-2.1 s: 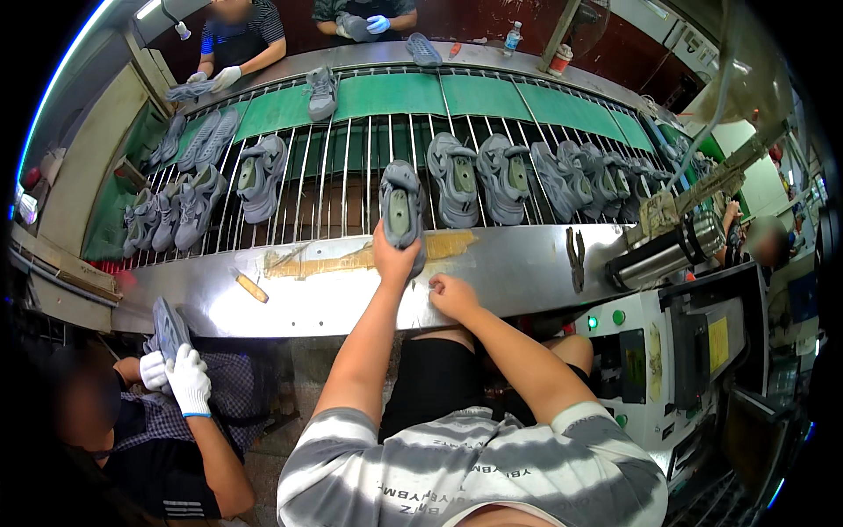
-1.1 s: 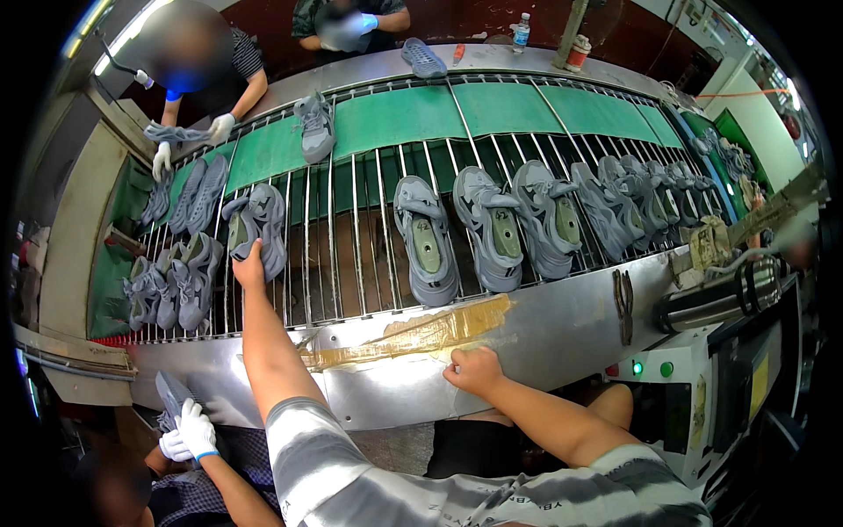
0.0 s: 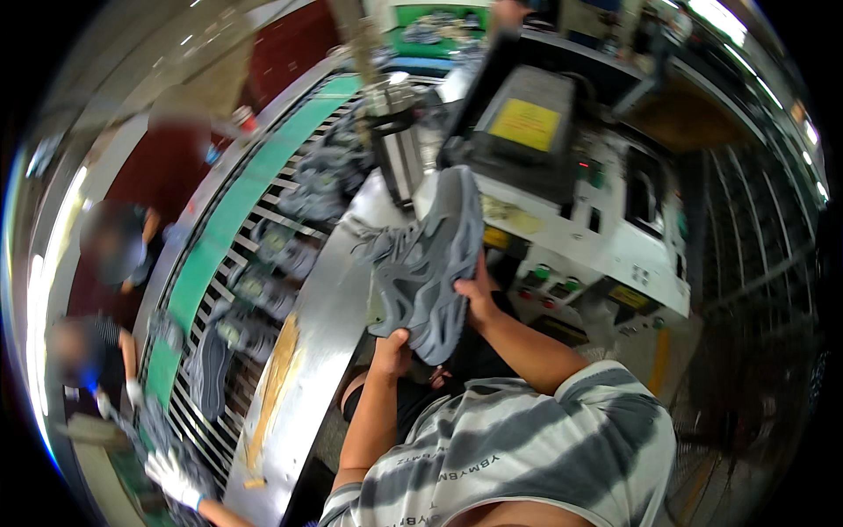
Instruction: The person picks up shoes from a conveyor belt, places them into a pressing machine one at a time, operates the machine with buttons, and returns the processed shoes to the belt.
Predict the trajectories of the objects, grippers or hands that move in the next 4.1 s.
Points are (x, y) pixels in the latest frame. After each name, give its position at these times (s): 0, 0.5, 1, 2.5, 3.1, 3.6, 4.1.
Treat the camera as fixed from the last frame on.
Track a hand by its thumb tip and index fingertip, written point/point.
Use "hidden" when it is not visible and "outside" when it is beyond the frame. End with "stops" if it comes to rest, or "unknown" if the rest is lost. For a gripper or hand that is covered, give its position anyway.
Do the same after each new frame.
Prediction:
gray sneaker: (428, 267) (665, 184) (651, 185) hidden hidden hidden hidden
gray sneaker: hidden hidden (518, 142) (536, 130) (442, 224) (276, 401) (246, 351)
left hand: (403, 332)/(403, 296) (392, 345)/(399, 355) (418, 342)/(426, 347) (332, 360)/(336, 367) (391, 334)/(376, 312) (307, 420)/(281, 427) (262, 357)/(245, 368)
right hand: (457, 287)/(467, 234) (669, 176)/(689, 163) (645, 172)/(664, 170) (524, 118)/(564, 115) (460, 266)/(448, 233) (330, 374)/(310, 370) (334, 322)/(335, 320)

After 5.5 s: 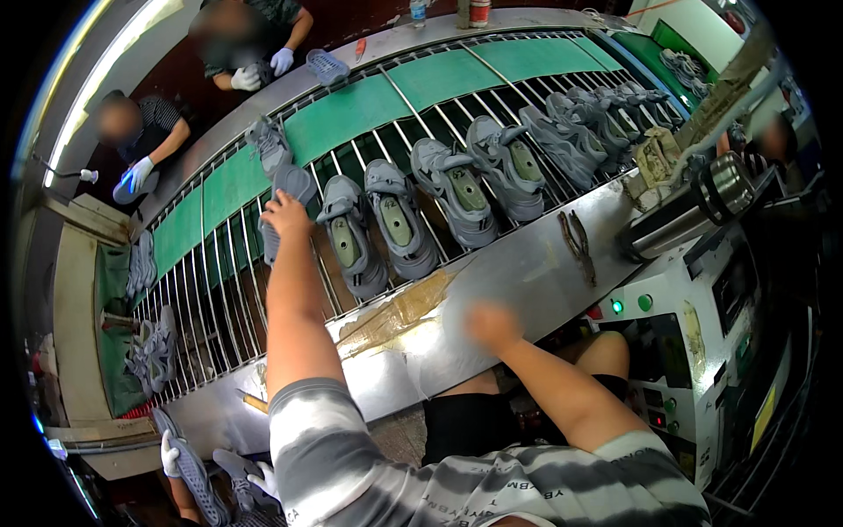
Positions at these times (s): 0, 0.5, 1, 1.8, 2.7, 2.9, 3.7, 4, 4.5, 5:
gray sneaker: hidden hidden hidden hidden (757, 398) (757, 398) (759, 390) (764, 424) (719, 429) (401, 394)
gray sneaker: (286, 211) (295, 379) (520, 380) (740, 310) (752, 285) (753, 290) hidden hidden hidden hidden
left hand: (304, 219)/(283, 195) (278, 416)/(286, 389) (470, 397)/(494, 376) (493, 317)/(490, 318) (506, 304)/(499, 302) (594, 301)/(585, 291) (402, 334)/(393, 323) (424, 346)/(417, 341) (595, 446)/(606, 418) (385, 450)/(378, 411)
right hand: (472, 317)/(477, 317) (464, 314)/(469, 312) (558, 385)/(527, 347) (762, 315)/(764, 310) (721, 300)/(739, 292) (721, 361)/(736, 350) (758, 386)/(768, 397) (746, 421)/(752, 447) (690, 453)/(707, 431) (510, 492)/(481, 476)

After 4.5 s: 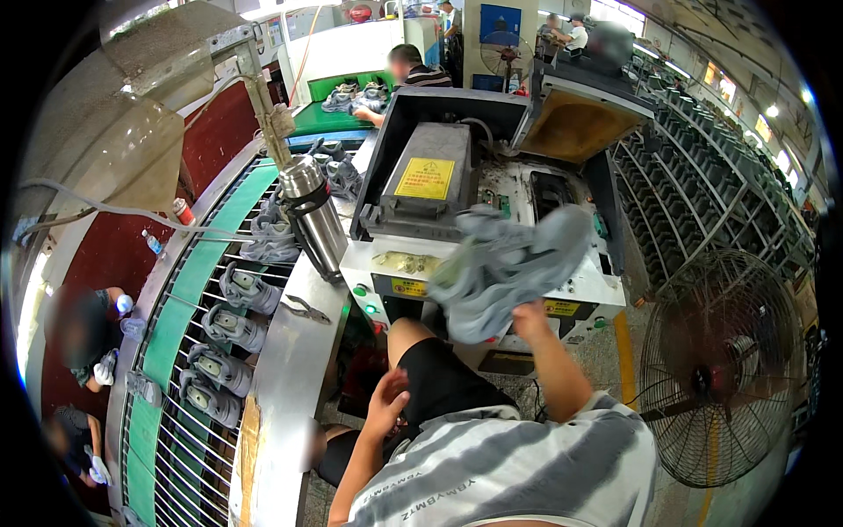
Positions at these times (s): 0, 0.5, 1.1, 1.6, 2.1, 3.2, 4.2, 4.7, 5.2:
gray sneaker: (507, 270) (255, 455) (247, 462) (204, 415) (204, 408) stops
left hand: (407, 394)/(399, 371) (276, 495)/(270, 481) (285, 476)/(260, 484) (222, 420)/(207, 431) (244, 433)/(227, 439) (261, 438)/(246, 440) stops
right hand: (513, 310)/(513, 281) (340, 464)/(315, 467) (313, 374)/(308, 370) (310, 362)/(313, 359) stops

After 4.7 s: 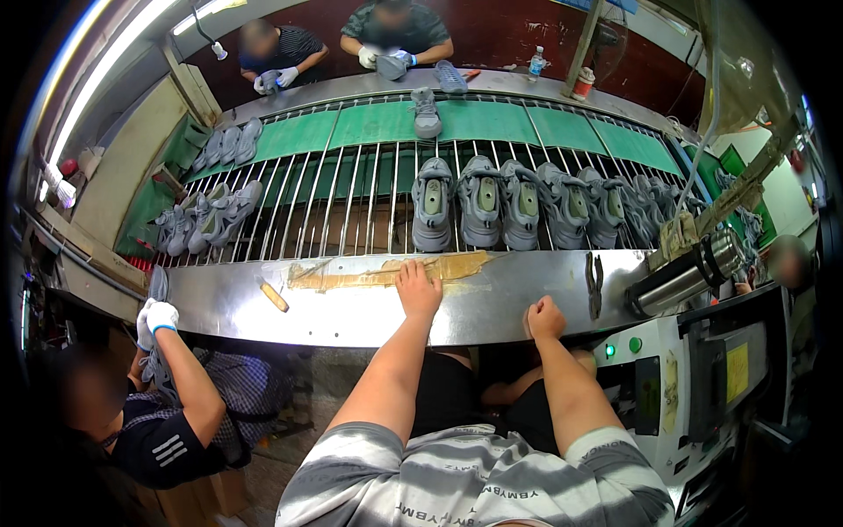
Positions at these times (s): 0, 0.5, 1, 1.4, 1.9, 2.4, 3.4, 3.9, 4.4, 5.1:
gray sneaker: hidden hidden (737, 366) (728, 357) (738, 368) (688, 351) (386, 238) (406, 203) (419, 202) (419, 202)
gray sneaker: (390, 66) (390, 66) (390, 66) (390, 66) (390, 66) (390, 66) (390, 66) (390, 66) (399, 99) (388, 118)
left hand: (433, 278)/(420, 263) (430, 278)/(418, 263) (429, 278)/(417, 263) (432, 296)/(426, 281) (447, 304)/(439, 291) (490, 329)/(484, 313) (396, 266)/(367, 250) (413, 238)/(388, 222) (402, 114)/(407, 121) (396, 127)/(400, 131)
right hand: (537, 305)/(541, 307) (534, 305)/(538, 308) (598, 344)/(605, 336) (725, 345)/(740, 358) (732, 355)/(744, 379) (660, 375)/(681, 365) (477, 270)/(479, 262) (478, 265)/(483, 265) (475, 268)/(480, 268) (469, 270)/(475, 269)

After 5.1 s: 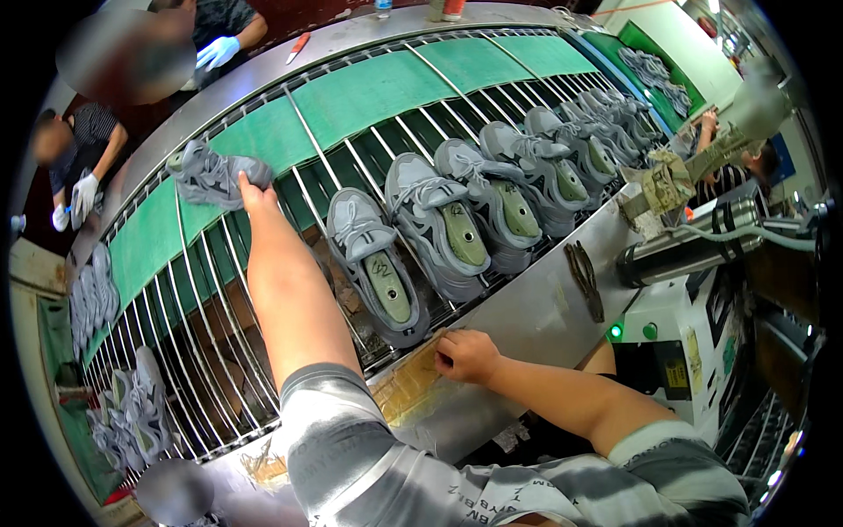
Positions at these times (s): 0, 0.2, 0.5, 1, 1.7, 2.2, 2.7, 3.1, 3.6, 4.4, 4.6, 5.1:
gray sneaker: (217, 175) (216, 178) (240, 185) (388, 390) (626, 469) (740, 403) (737, 385) (740, 393) hidden hidden hidden hidden
gray sneaker: hidden hidden (161, 253) (161, 253) (161, 253) (161, 253) (161, 253) (161, 253) (161, 253) (161, 253) (161, 253) (192, 244)
left hand: (238, 171)/(245, 170) (233, 173)/(241, 171) (226, 178)/(236, 179) (380, 473)/(387, 420) (633, 412)/(629, 387) (596, 402)/(593, 404) (594, 400)/(589, 399) (641, 439)/(637, 435) (620, 405)/(621, 405) (253, 313)/(252, 313) (229, 279)/(221, 287) (222, 263)/(221, 270)
right hand: (439, 357)/(447, 353) (436, 357)/(443, 353) (431, 354)/(438, 349) (431, 341)/(428, 346) (643, 448)/(622, 445) (750, 409)/(755, 401) (744, 371)/(751, 374) (696, 464)/(696, 464) (625, 444)/(620, 444) (411, 356)/(419, 353) (415, 360)/(423, 358) (410, 363)/(420, 362)

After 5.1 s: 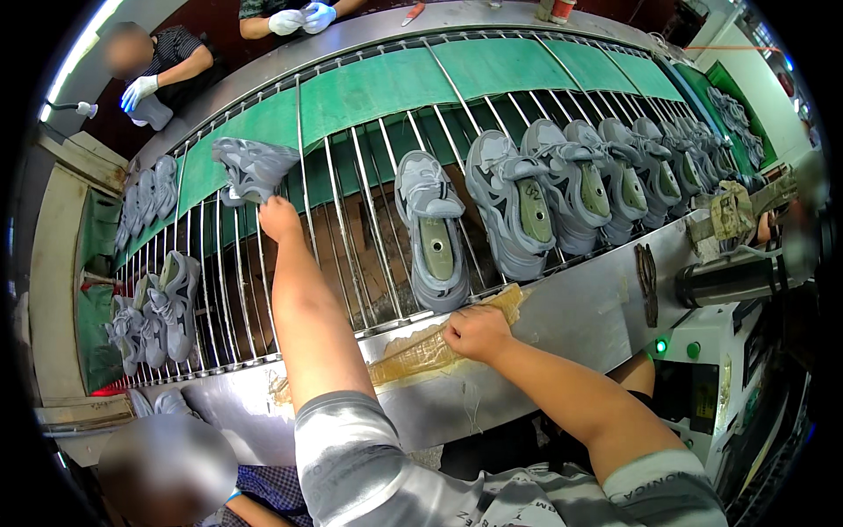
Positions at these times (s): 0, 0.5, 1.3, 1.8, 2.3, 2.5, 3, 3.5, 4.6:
gray sneaker: (431, 231) (431, 231) (431, 231) (431, 231) (431, 231) (431, 231) (431, 231) (431, 231) (448, 202)
gray sneaker: (253, 169) (283, 266) (529, 504) (555, 493) (763, 374) (773, 349) (764, 341) (773, 356) hidden
left hand: (279, 193)/(277, 201) (298, 265)/(310, 279) (504, 510)/(493, 508) (508, 504)/(494, 504) (522, 358)/(507, 366) (512, 352)/(500, 362) (487, 354)/(483, 366) (503, 361)/(496, 362) (460, 222)/(454, 187)
right hand: (450, 326)/(460, 327) (442, 321)/(451, 323) (500, 440)/(506, 387) (524, 438)/(527, 388) (773, 382)/(772, 366) (786, 342)/(789, 345) (769, 324)/(775, 334) (687, 339)/(698, 312) (687, 330)/(689, 327)

